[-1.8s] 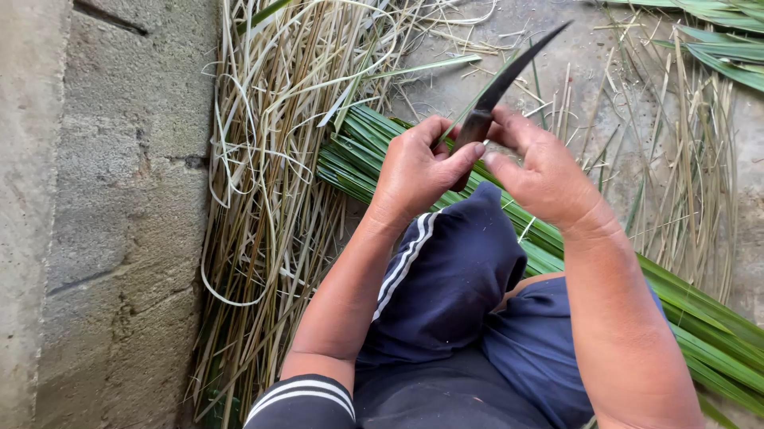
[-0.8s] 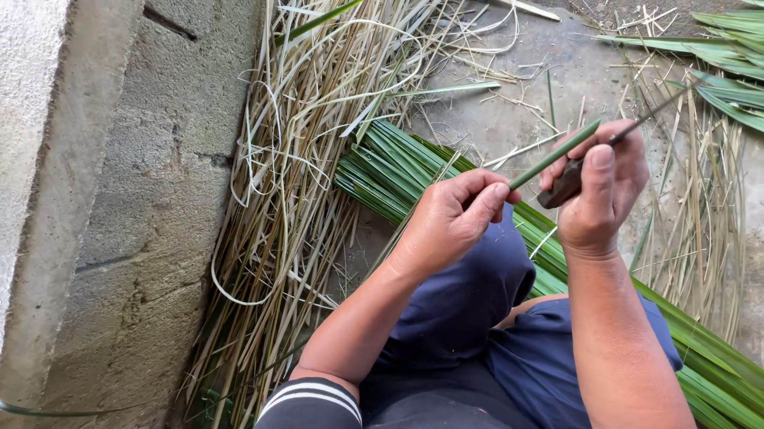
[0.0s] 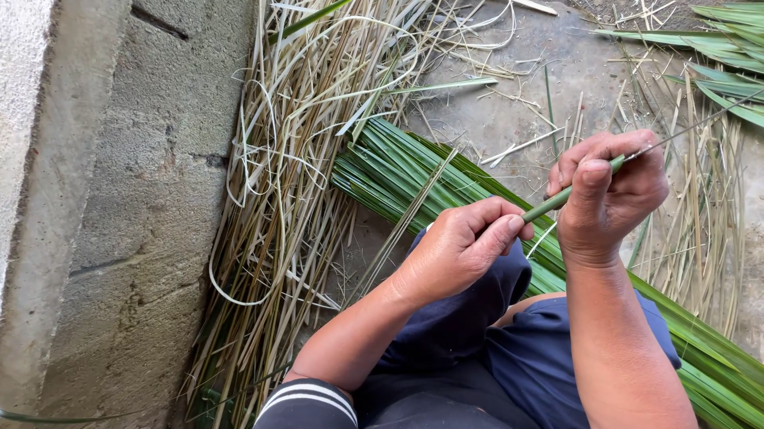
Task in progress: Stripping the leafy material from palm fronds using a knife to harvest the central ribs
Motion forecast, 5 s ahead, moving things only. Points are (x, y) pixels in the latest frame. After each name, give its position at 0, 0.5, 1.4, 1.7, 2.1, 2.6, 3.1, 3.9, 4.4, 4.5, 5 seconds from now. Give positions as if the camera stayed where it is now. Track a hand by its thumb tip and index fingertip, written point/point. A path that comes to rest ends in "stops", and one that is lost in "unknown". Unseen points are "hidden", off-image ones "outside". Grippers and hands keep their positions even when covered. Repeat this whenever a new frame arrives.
curved knife with wooden handle: (645, 149) (640, 154) (624, 163) (613, 162) (601, 157) (593, 145) (615, 157) (602, 153) (546, 164) (554, 164) (601, 159)
long green palm leaf: (543, 207) (539, 210) (527, 214) (525, 209) (524, 201) (518, 194) (521, 205) (516, 196) (525, 178) (508, 195) (513, 197)
left hand: (516, 226)/(527, 239) (515, 226)/(523, 240) (499, 229)/(508, 249) (498, 225)/(508, 245) (499, 213)/(511, 232) (496, 222)/(496, 237) (474, 243)/(476, 267) (465, 227)/(471, 249) (491, 203)/(500, 227) (497, 215)/(507, 221) (465, 228)/(469, 248)
right hand: (592, 166)/(599, 163) (594, 152)/(603, 159) (576, 156)/(585, 172) (574, 156)/(573, 166) (536, 176)/(563, 157) (543, 157)/(550, 158) (570, 156)/(579, 154) (558, 148)/(565, 150) (489, 175)/(520, 175) (504, 163)/(524, 167) (553, 149)/(576, 151)

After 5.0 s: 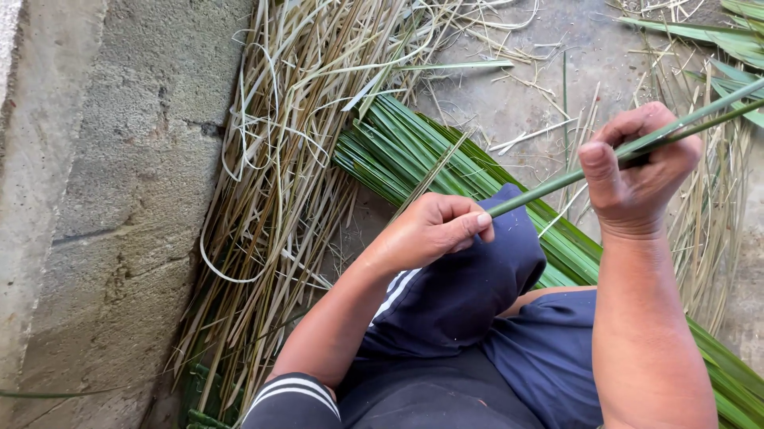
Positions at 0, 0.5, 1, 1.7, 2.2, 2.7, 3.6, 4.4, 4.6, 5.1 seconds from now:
curved knife with wooden handle: (636, 157) (600, 161) (613, 150) (633, 154) (579, 173) (622, 159) (624, 151) (642, 149) (644, 151) (597, 174)
left hand: (484, 221)/(485, 242) (499, 215)/(500, 240) (486, 217)/(501, 242) (493, 230)/(492, 254) (514, 212)/(519, 239) (492, 232)/(491, 261) (492, 224)/(507, 252) (475, 235)/(488, 261) (475, 235)/(476, 265) (507, 221)/(504, 254)
right hand: (586, 143)/(608, 147) (540, 166)/(569, 155) (568, 139)/(573, 139) (575, 150)/(608, 142) (515, 181)/(550, 166) (568, 157)/(597, 149) (578, 137)/(583, 145) (593, 132)/(597, 148) (601, 138)/(613, 144) (533, 178)/(572, 180)

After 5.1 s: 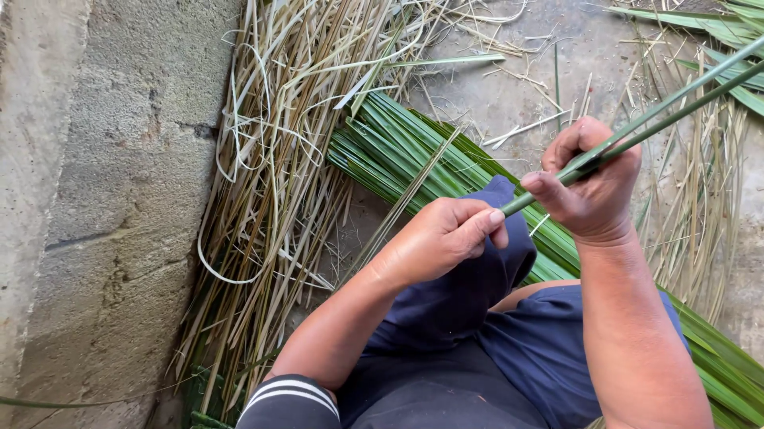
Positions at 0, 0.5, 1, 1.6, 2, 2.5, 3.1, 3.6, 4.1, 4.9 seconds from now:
curved knife with wooden handle: (586, 168) (602, 158) (677, 155) (589, 175) (600, 172) (652, 164) (621, 168) (709, 141) (600, 192) (624, 205)
long green palm leaf: (525, 200) (534, 195) (547, 203) (565, 182) (577, 177) (568, 195) (604, 167) (600, 186) (619, 173) (651, 187)
left hand: (497, 218)/(496, 250) (503, 218)/(519, 231) (455, 248)/(460, 265) (507, 225)/(511, 244) (509, 225)/(518, 230) (469, 248)/(474, 266) (496, 231)/(505, 241) (405, 280)/(403, 301) (517, 241)/(504, 268) (543, 232)/(544, 264)
right hand: (522, 174)/(562, 175) (553, 146)/(561, 157) (625, 136)/(646, 143) (522, 186)/(557, 183) (546, 161)/(553, 169) (598, 152)/(615, 149) (572, 153)/(581, 165) (682, 112)/(684, 137) (549, 193)/(574, 192) (574, 195)/(599, 196)

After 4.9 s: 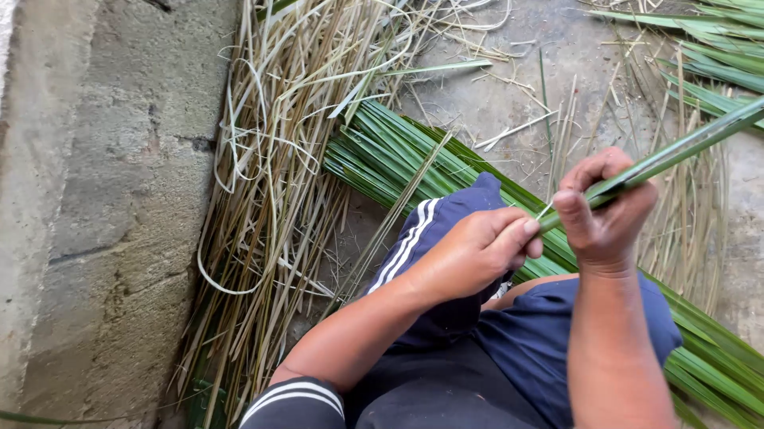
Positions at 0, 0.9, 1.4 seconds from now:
curved knife with wooden handle: (604, 198) (621, 164) (598, 211)
long green palm leaf: (627, 180) (696, 120) (716, 92)
left hand: (530, 227)/(532, 257) (682, 117)/(677, 137) (707, 86)/(712, 110)
right hand: (556, 191)/(581, 191) (590, 183)/(575, 198) (551, 264)/(563, 242)

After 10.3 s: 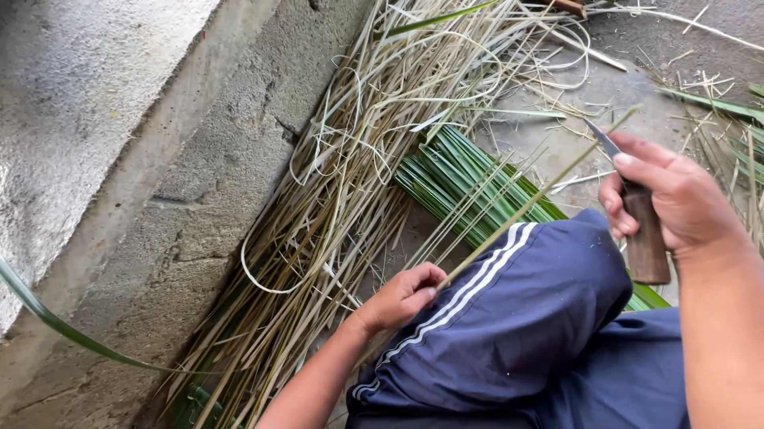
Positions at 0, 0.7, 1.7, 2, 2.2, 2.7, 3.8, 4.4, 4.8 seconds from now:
curved knife with wooden handle: (634, 200) (620, 221) (603, 223) (605, 223) (606, 218) (604, 214) (586, 206) (599, 206) (569, 178)
thin yellowish palm rib: (468, 261) (571, 180) (562, 169) (564, 171) (549, 189) (538, 192) (552, 169) (518, 198) (522, 177)
left hand: (430, 294)/(445, 288) (558, 182)/(568, 181) (551, 183)/(557, 187) (549, 186)/(557, 189) (541, 199)/(546, 204) (525, 208)/(528, 211) (540, 174)/(546, 178) (503, 211)/(509, 213) (511, 185)/(516, 186)
right hand: (620, 165)/(598, 136) (602, 183)/(580, 161) (581, 189)/(568, 172) (584, 188)/(574, 171) (588, 187)/(582, 170) (588, 182)/(582, 169) (573, 181)/(562, 164) (587, 176)/(580, 160) (576, 180)/(561, 170)

